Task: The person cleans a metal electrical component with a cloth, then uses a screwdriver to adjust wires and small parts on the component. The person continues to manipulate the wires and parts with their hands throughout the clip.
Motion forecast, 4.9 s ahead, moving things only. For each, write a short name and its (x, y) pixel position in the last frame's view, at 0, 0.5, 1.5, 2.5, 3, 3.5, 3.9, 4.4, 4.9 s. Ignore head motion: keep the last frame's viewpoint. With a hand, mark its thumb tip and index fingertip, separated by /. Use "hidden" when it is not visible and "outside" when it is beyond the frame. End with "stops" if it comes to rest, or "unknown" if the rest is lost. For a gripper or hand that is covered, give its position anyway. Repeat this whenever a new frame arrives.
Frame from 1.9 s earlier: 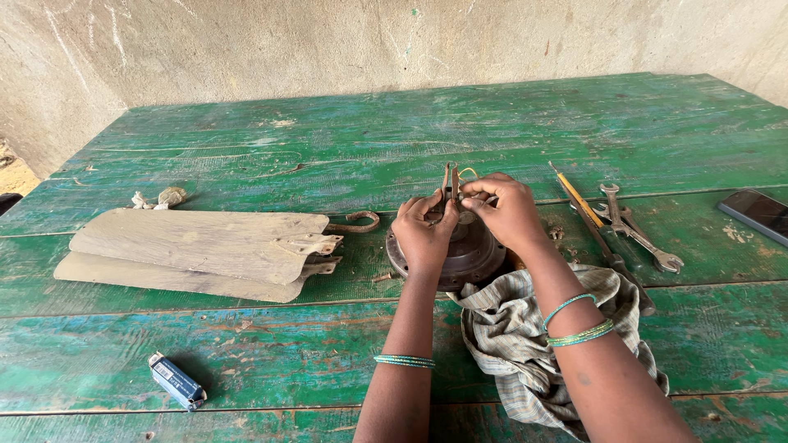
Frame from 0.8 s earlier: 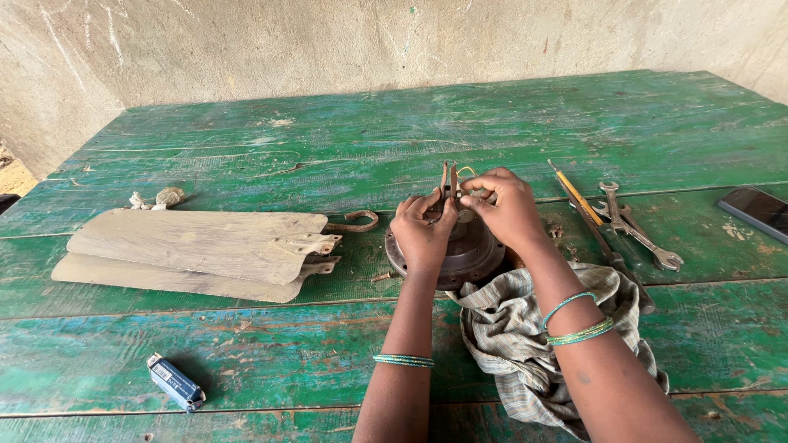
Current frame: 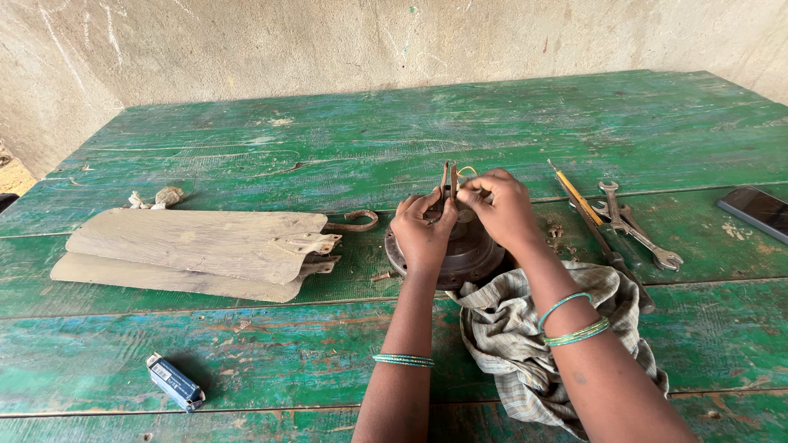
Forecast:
right hand: (460, 195)/(466, 187) (460, 192)/(465, 189) (460, 200)/(460, 187) (462, 196)/(463, 187) (460, 190)/(461, 182) (457, 195)/(457, 182) (455, 195)/(457, 169) (458, 195)/(453, 165) (458, 198)/(452, 163)

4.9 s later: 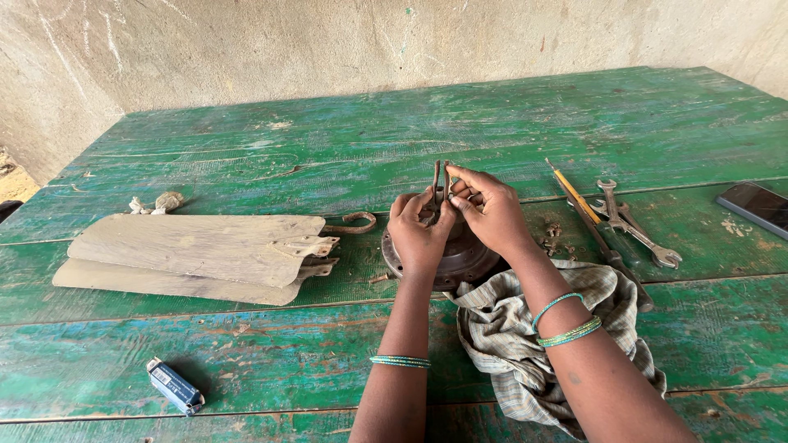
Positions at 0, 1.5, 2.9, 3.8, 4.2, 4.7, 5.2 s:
left hand: (446, 203)/(431, 190) (447, 203)/(431, 190) (449, 203)/(434, 201) stops
right hand: (454, 200)/(448, 165) (454, 198)/(452, 186) (456, 199)/(456, 190) (457, 198)/(460, 193) (455, 196)/(457, 193) (454, 199)/(454, 193) (457, 200)/(460, 196)

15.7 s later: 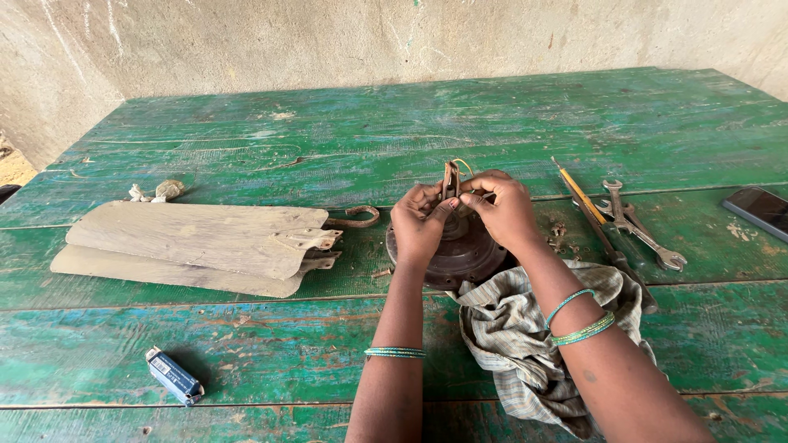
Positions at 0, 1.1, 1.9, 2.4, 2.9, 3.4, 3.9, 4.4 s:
left hand: (454, 201)/(447, 188) (434, 192)/(437, 184) (449, 191)/(440, 187) stops

